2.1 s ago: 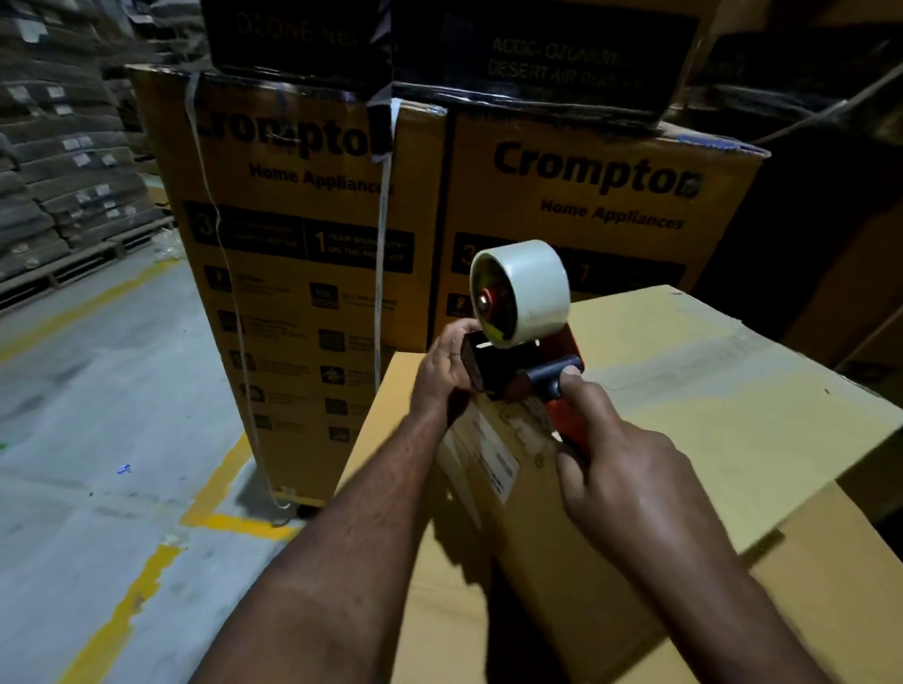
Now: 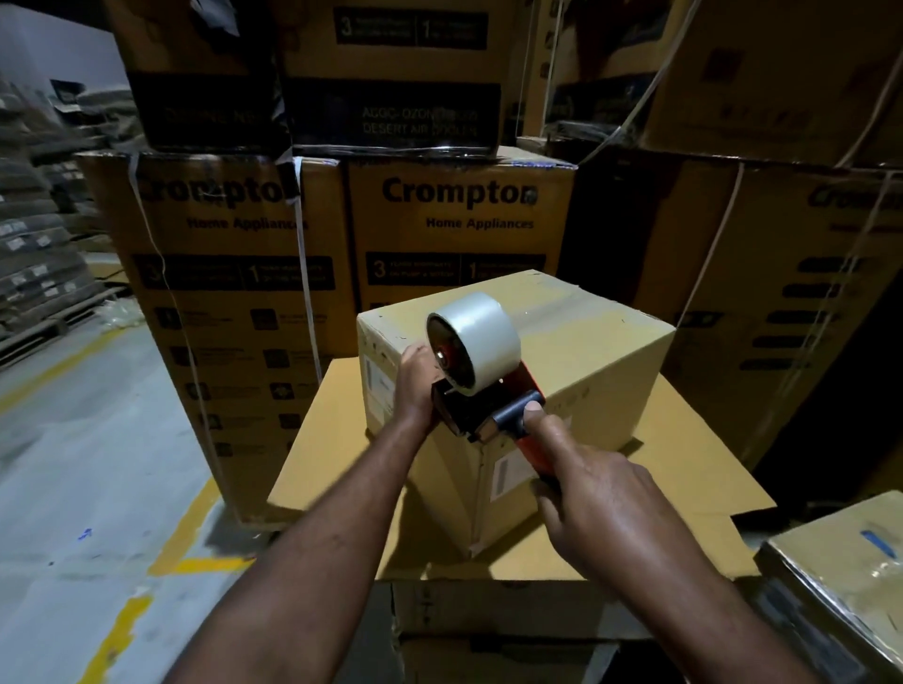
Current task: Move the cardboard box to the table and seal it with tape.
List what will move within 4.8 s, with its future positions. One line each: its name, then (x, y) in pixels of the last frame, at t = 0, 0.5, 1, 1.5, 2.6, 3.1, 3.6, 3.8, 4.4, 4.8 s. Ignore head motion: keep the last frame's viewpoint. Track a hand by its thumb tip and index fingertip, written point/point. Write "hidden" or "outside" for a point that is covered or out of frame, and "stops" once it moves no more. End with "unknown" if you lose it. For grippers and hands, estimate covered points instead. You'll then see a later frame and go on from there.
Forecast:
red and black tape dispenser with tape roll: (487, 388) (465, 351) (488, 389) (521, 427) (506, 416) (501, 414) (586, 342) (556, 303) (502, 288) (489, 288)
left hand: (435, 345)/(448, 354) (452, 322)/(447, 325) (484, 358)/(474, 342) (464, 345)/(479, 355) (487, 412)/(488, 375) (501, 424)/(467, 362) (482, 395)/(485, 365) (485, 400)/(470, 363) (491, 395)/(438, 366) (487, 386)/(476, 372)
right hand: (530, 468)/(537, 378) (500, 424)/(501, 345) (520, 465)/(530, 390) (545, 508)/(569, 424) (509, 492)/(530, 437) (555, 489)/(546, 414) (587, 423)/(624, 360) (547, 372)/(579, 327) (498, 336)/(517, 306) (491, 334)/(505, 307)

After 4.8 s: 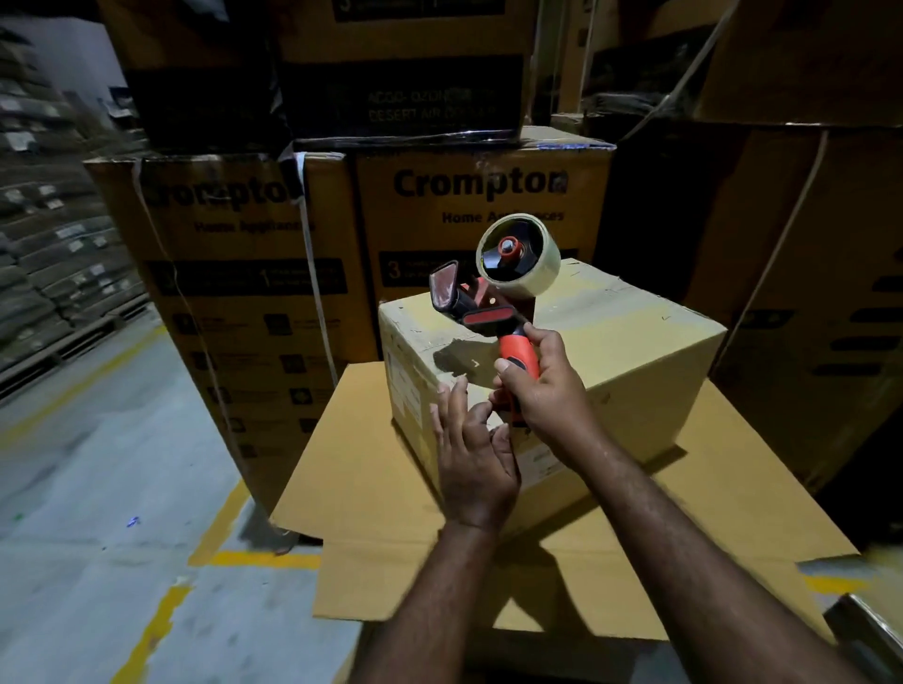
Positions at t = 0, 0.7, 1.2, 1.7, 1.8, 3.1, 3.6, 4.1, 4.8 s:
cardboard box with white shipping labels: (543, 381) (543, 381) (543, 381) (532, 402) (533, 405) (528, 402) (508, 404) stops
red and black tape dispenser with tape roll: (498, 303) (479, 312) (469, 306) (483, 305) (490, 302) (545, 287) (577, 281) (742, 272) (781, 240)
left hand: (496, 419)/(484, 400) (415, 349)/(404, 343) (379, 307)/(376, 314) (385, 309)/(393, 316) (387, 305)/(398, 307) (435, 403)/(442, 390) (468, 300)/(492, 329) (641, 248)/(651, 299) (685, 253)/(689, 253)
right hand: (500, 359)/(518, 325) (488, 369)/(506, 328) (482, 361)/(495, 324) (491, 356)/(507, 323) (495, 355)/(513, 322) (546, 319)/(552, 309) (568, 332)/(582, 306) (730, 364)/(770, 305) (763, 316)/(812, 270)

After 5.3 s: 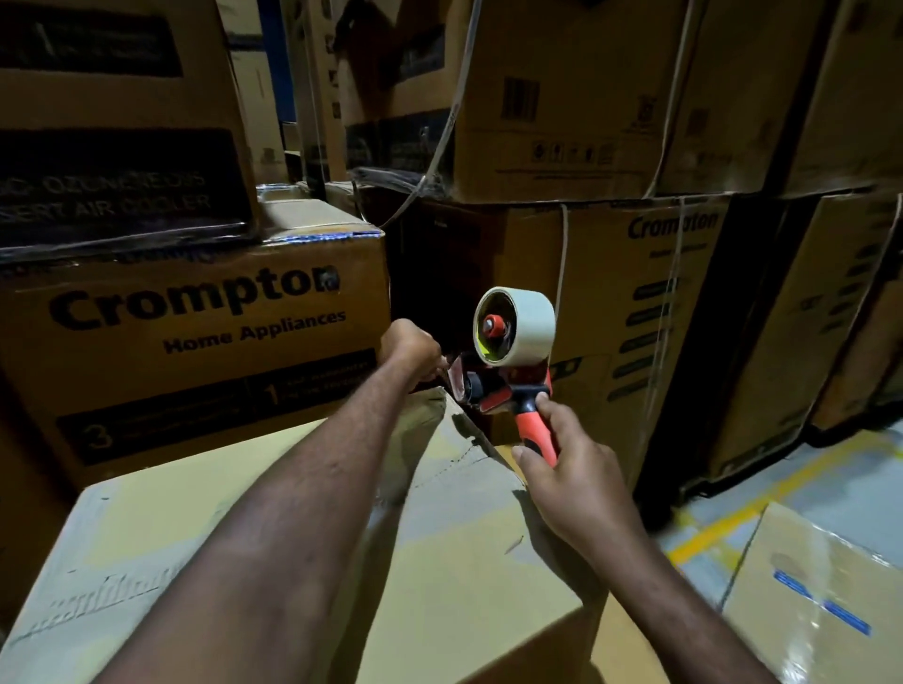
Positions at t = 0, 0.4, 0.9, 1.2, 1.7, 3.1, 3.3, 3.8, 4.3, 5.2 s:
red and black tape dispenser with tape roll: (508, 375) (504, 382) (488, 387) (491, 389) (499, 390) (531, 426) (570, 457) (593, 485) (653, 552) (721, 610)
left hand: (433, 351)/(435, 346) (440, 370)/(435, 367) (429, 374)/(424, 371) (433, 375)/(435, 380) (415, 372)/(443, 376) (481, 409)/(459, 436) (494, 413)/(465, 440) (521, 455)/(504, 481) (554, 464)/(504, 488) (592, 627)/(607, 542)
right hand: (518, 441)/(540, 389) (516, 442)/(539, 390) (504, 440)/(524, 390) (505, 441)/(523, 393) (513, 444)/(527, 397) (558, 495)/(563, 432) (605, 544)/(610, 471) (632, 581)/(639, 492) outside/(715, 575) outside/(779, 636)

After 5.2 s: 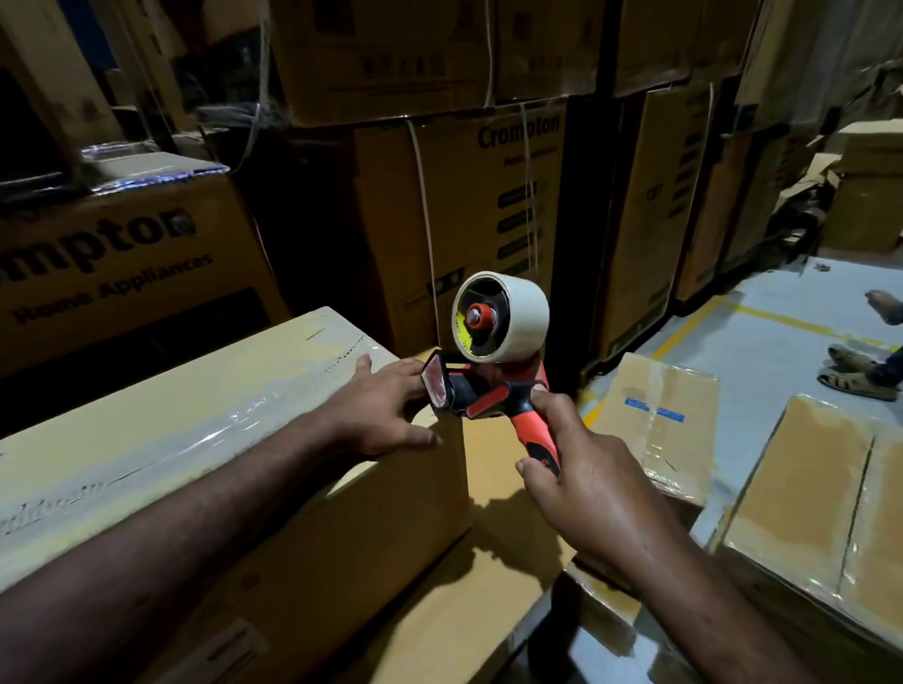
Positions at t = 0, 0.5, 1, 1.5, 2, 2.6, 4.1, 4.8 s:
red and black tape dispenser with tape roll: (497, 377) (522, 403) (530, 441) (532, 457) (531, 489) (516, 460) (413, 455) (401, 479)
left hand: (443, 432)/(454, 378) (443, 427)/(463, 384) (433, 431)/(465, 392) (489, 401)/(479, 408) (483, 431)/(466, 403) (477, 430)/(466, 382) (335, 487)/(329, 456) (327, 487)/(291, 461)
right hand: (519, 450)/(532, 382) (537, 489)/(556, 414) (542, 534)/(564, 453) (540, 551)/(557, 484) (541, 582)/(556, 516) (555, 545)/(557, 465) (409, 481)/(413, 479) (300, 424)/(301, 434)

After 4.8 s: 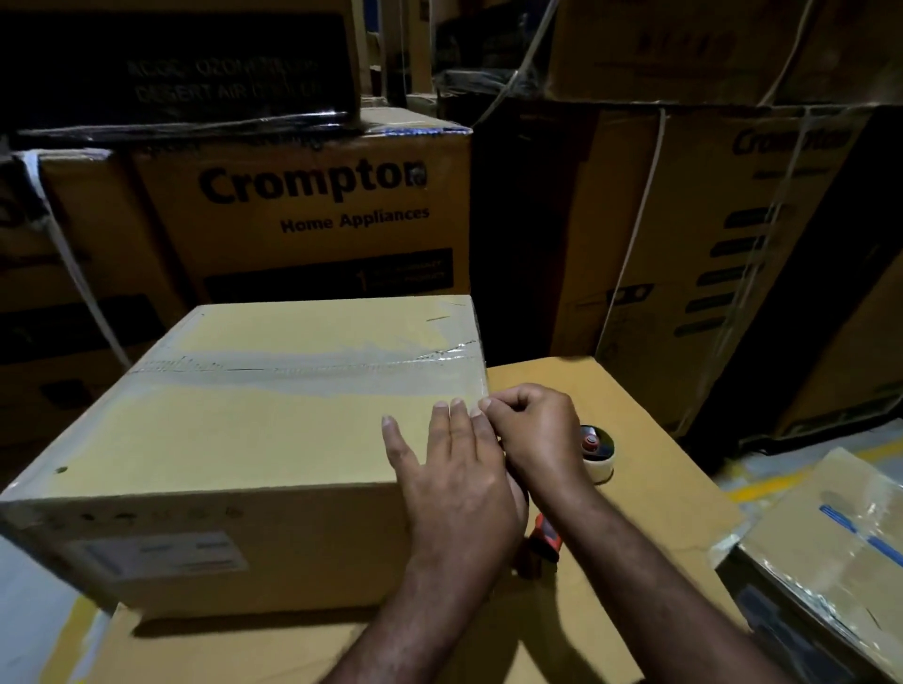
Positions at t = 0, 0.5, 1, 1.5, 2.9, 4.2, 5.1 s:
cardboard box with white shipping labels: (289, 444) (289, 444) (289, 444) (289, 444) (291, 453) (271, 460) (199, 496)
left hand: (495, 470)/(465, 429) (495, 454)/(466, 423) (491, 454)/(466, 417) (491, 451)/(468, 421) (135, 363)/(160, 358) (75, 371)/(83, 367) (62, 399)/(84, 394)
right hand: (484, 397)/(482, 408) (467, 318)/(474, 317) (471, 292)/(474, 295) (475, 352)/(484, 371) (503, 441)/(488, 432) (132, 576)/(211, 484) (327, 485)/(375, 460)

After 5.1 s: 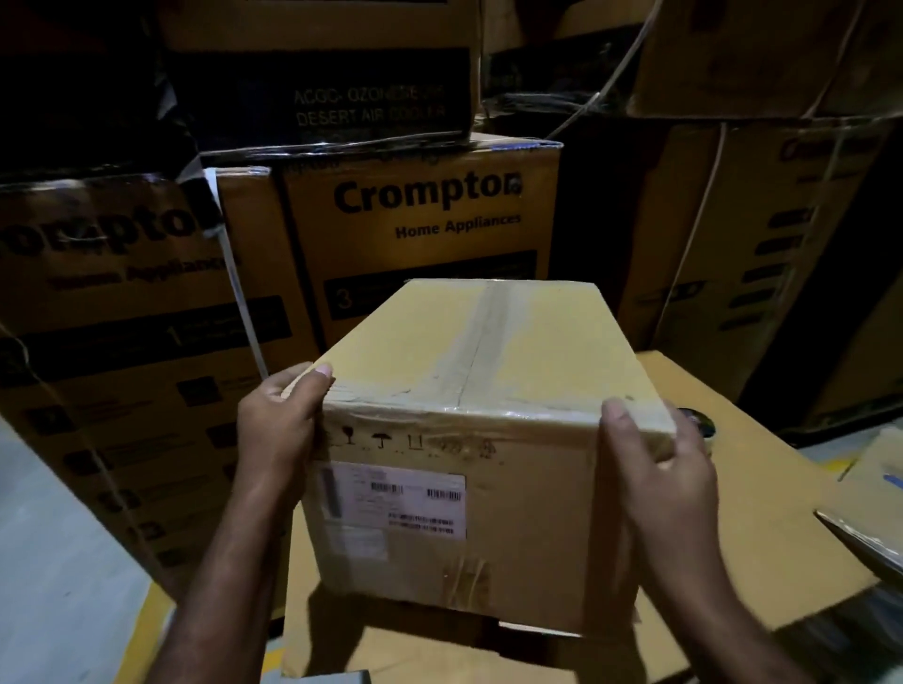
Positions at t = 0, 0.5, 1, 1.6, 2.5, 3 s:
cardboard box with white shipping labels: (480, 430) (734, 381) outside outside outside outside
left hand: (323, 365)/(320, 366) (361, 273)/(375, 272) outside outside (880, 371)/(887, 360) (894, 377)/(902, 366)
right hand: (619, 406)/(624, 395) outside unknown

